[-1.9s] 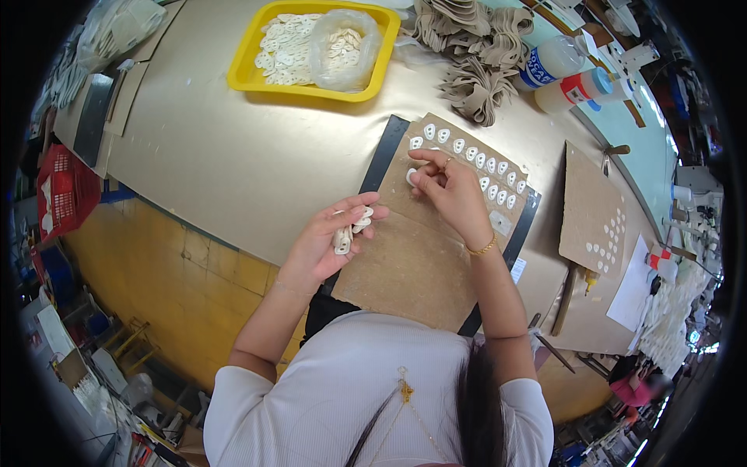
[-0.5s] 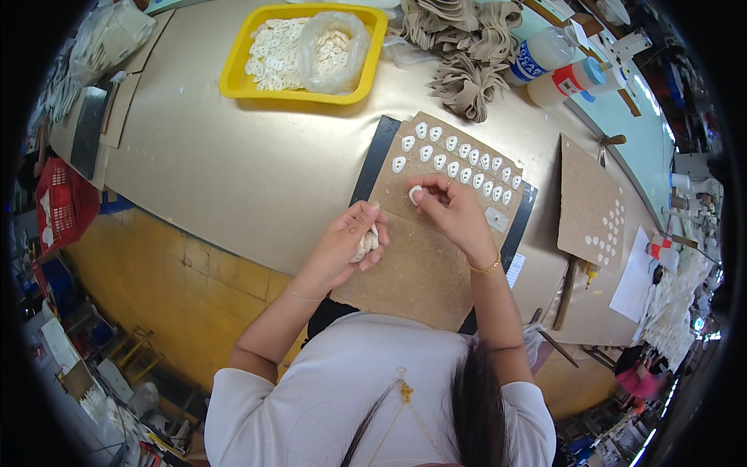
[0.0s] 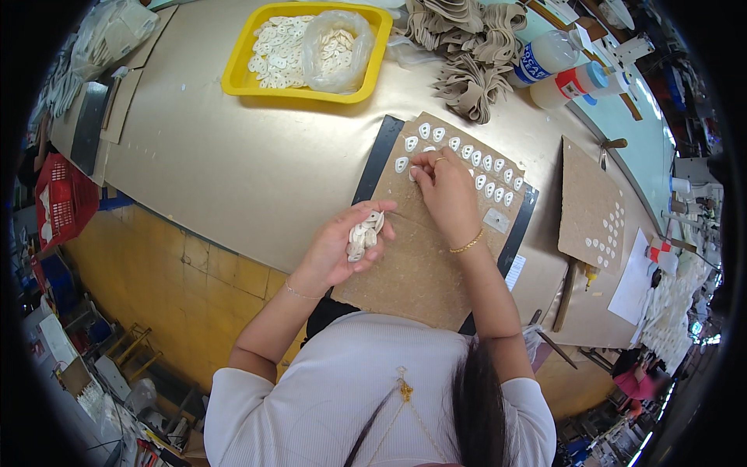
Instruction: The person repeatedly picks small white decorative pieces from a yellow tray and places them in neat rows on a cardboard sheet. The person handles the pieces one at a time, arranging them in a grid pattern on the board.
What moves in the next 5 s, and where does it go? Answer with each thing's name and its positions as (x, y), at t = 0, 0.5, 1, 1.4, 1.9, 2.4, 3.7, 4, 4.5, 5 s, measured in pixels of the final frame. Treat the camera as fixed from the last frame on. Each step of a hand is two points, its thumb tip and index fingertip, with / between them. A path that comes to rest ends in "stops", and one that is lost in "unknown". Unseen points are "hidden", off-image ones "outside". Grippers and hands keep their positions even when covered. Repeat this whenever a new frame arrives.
white teardrop piece: hidden (392, 226) (434, 181) (410, 199) (424, 202) (428, 179) stops
white teardrop piece: hidden hidden hidden hidden hidden hidden hidden (398, 244) (435, 228) (456, 213)
handful of white pieces: (364, 236) (366, 245) (373, 242) (384, 240) (380, 237) (372, 224) (386, 236) (378, 239) (397, 251) (390, 240)
left hand: (365, 207)/(391, 207) (382, 218)/(394, 219) (388, 217)/(403, 219) (396, 202)/(409, 209) (393, 213)/(401, 214) (385, 208)/(388, 209) (395, 215)/(406, 224) (400, 224)/(396, 236) (411, 228)/(413, 243) (401, 218)/(409, 228)
right hand: (417, 169)/(420, 159) (396, 234)/(395, 222) (442, 188)/(444, 184) (425, 209)/(421, 201) (426, 206)/(422, 199) (429, 180)/(433, 175) (444, 187)/(444, 181) (437, 190)/(436, 179) (439, 232)/(434, 222) (458, 215)/(452, 203)

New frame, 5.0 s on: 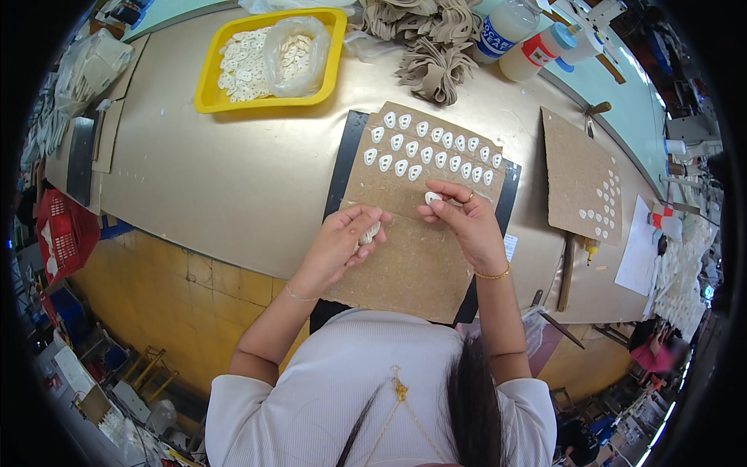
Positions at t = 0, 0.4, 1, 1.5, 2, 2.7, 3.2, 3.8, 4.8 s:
white teardrop piece: (433, 198) (440, 193) (426, 181) stops
white teardrop piece: hidden hidden hidden (384, 216) (450, 197) (440, 185) stops
handful of white pieces: (369, 233) (360, 223) (356, 242) (364, 242) (371, 238) (368, 233) (375, 242) (373, 230) (380, 241)
left hand: (376, 210)/(387, 219) (381, 218)/(387, 212) (376, 214)/(388, 210) (376, 215)/(392, 203) (377, 211)/(395, 209) (368, 207)/(399, 204) (374, 214)/(397, 216) (379, 200)/(404, 208) (394, 212)/(398, 222)
right hand: (435, 200)/(429, 189) (441, 194)/(437, 183) (430, 181)/(428, 177) (398, 218)/(405, 212) (447, 198)/(454, 203) (446, 181)/(448, 172) (405, 231)/(394, 215) (463, 190)/(462, 188) (445, 195)/(451, 186)

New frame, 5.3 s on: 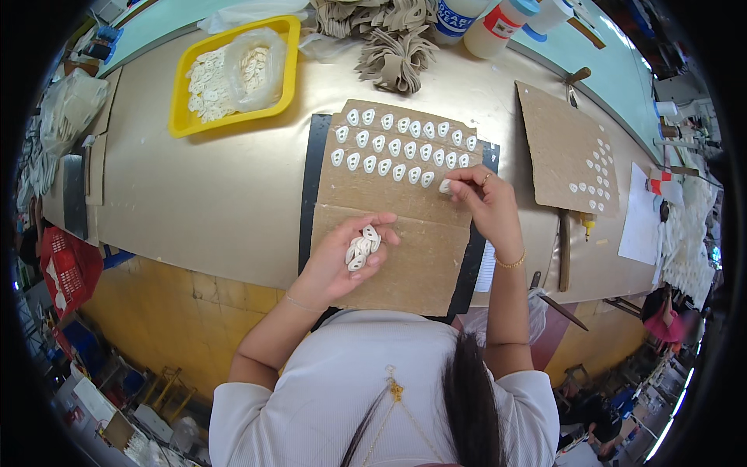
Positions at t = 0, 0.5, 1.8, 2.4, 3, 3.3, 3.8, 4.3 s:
white teardrop piece: hidden hidden (465, 204) (453, 188) stops
white teardrop piece: hidden hidden hidden (386, 233) (401, 236) (408, 241) (469, 194) (464, 190)
handful of white pieces: (362, 248) (367, 248) (370, 261) (372, 252) (376, 265) (382, 270) (384, 258) (381, 254)
left hand: (369, 218)/(392, 217) (373, 217)/(389, 214) (384, 238)/(397, 229) (386, 233)/(400, 219) (389, 228)/(410, 238) (396, 235)/(414, 246) (394, 236)/(407, 230) (393, 231)/(398, 231)
right hand: (449, 187)/(444, 182) (443, 178)/(445, 165) (473, 197)/(467, 192) (457, 186)/(457, 180) (405, 242)/(401, 220) (413, 245)/(412, 234) (474, 191)/(473, 186) (471, 185)/(474, 180)

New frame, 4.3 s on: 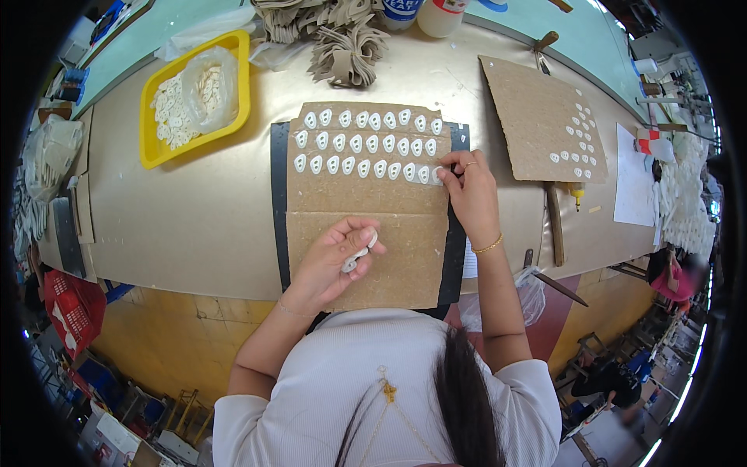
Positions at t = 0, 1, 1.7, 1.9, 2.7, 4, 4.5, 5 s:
white teardrop piece: hidden hidden (365, 234) (361, 245) (304, 178) (299, 185) stops
white teardrop piece: hidden hidden hidden hidden hidden hidden (293, 230) (327, 220)
white teardrop piece: hidden hidden hidden hidden hidden hidden (292, 255) (309, 261)
white teardrop piece: hidden hidden hidden hidden hidden hidden (287, 270) (301, 275)
handful of white pieces: (357, 253) (359, 255) (357, 266) (340, 278) (282, 254) (297, 256) (290, 263) (305, 268)
left hand: (365, 229)/(372, 227) (364, 226)/(372, 229) (365, 233)/(370, 241) (356, 239)/(360, 256) (268, 226)/(284, 215) (287, 230)/(304, 215) (283, 225)/(299, 234) (302, 230)/(315, 242)
right hand: (444, 170)/(446, 164) (453, 148)/(455, 144) (388, 224)/(378, 206) (364, 259)/(348, 241) (313, 181)/(315, 176) (326, 188)/(327, 180) (314, 202)/(306, 189) (332, 222)/(328, 216)

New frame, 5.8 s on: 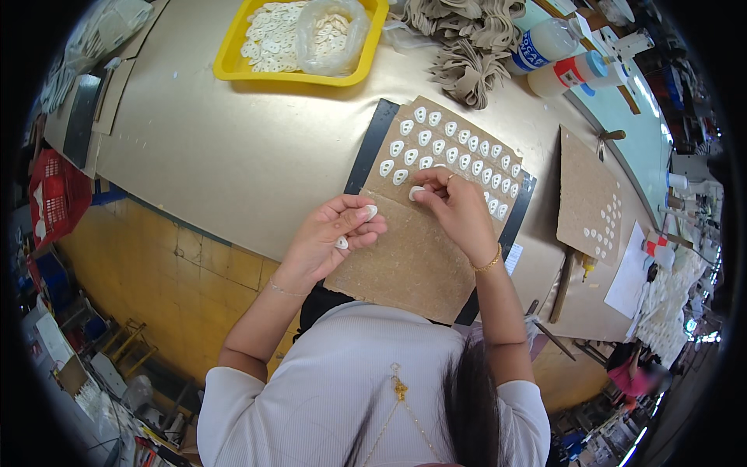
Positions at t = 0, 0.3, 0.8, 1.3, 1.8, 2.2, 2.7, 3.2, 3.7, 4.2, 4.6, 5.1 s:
white teardrop piece: (370, 211) (372, 209) (396, 217) (425, 191) stops
white teardrop piece: (342, 243) (341, 244) (353, 250) (368, 240) (380, 236) (448, 207) (437, 200) stops
handful of white pieces: hidden hidden hidden hidden hidden hidden hidden hidden (333, 24) (353, 69) (335, 191) (339, 203)
left hand: (361, 205)/(368, 204) (359, 205)/(366, 209) (377, 213)/(381, 222) (358, 193)/(391, 187) (361, 177)/(395, 178) (333, 32)/(337, 21) (345, 37)/(342, 28) (344, 35)/(341, 28) (337, 24)/(330, 30) (363, 59)/(359, 69) (341, 159)/(356, 158) (345, 162)/(359, 165)
right hand: (420, 194)/(418, 187) (417, 185)/(418, 178) (397, 220)/(399, 204) (432, 189)/(431, 180) (384, 244)/(382, 228) (449, 204)/(447, 199) (439, 198)/(441, 193) (448, 197)/(453, 193) (465, 205)/(471, 201) (453, 183)/(457, 177) (397, 71)/(400, 68) (385, 61)/(389, 54)

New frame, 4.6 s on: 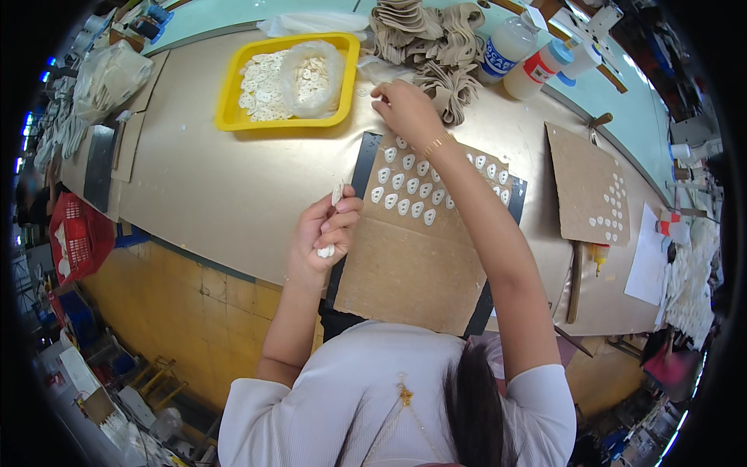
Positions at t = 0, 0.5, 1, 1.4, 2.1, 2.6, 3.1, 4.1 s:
white teardrop piece: (370, 87) (368, 83) (448, 221) (443, 220) stops
white teardrop piece: hidden hidden (389, 225) (403, 224) (460, 222) (455, 222) stops
white teardrop piece: hidden hidden hidden hidden (412, 249) (420, 244) (438, 255) (467, 230)
handful of white pieces: (331, 222) (338, 232) (370, 243) (380, 248) (382, 280) (383, 274) (387, 291) (384, 283)
left hand: (334, 192)/(345, 190) (340, 194)/(351, 196) (384, 211)/(388, 220) (397, 224)/(400, 231) (408, 240)/(421, 242) (411, 241)/(415, 241) (416, 243)/(424, 259) (404, 238)/(422, 235)
right hand: (375, 103)/(379, 100) (367, 95)/(370, 87) (451, 216)/(450, 215) (448, 213)/(456, 202) (464, 228)/(467, 226) (456, 235)/(456, 223) (445, 262)/(441, 238) (472, 225)/(472, 223)

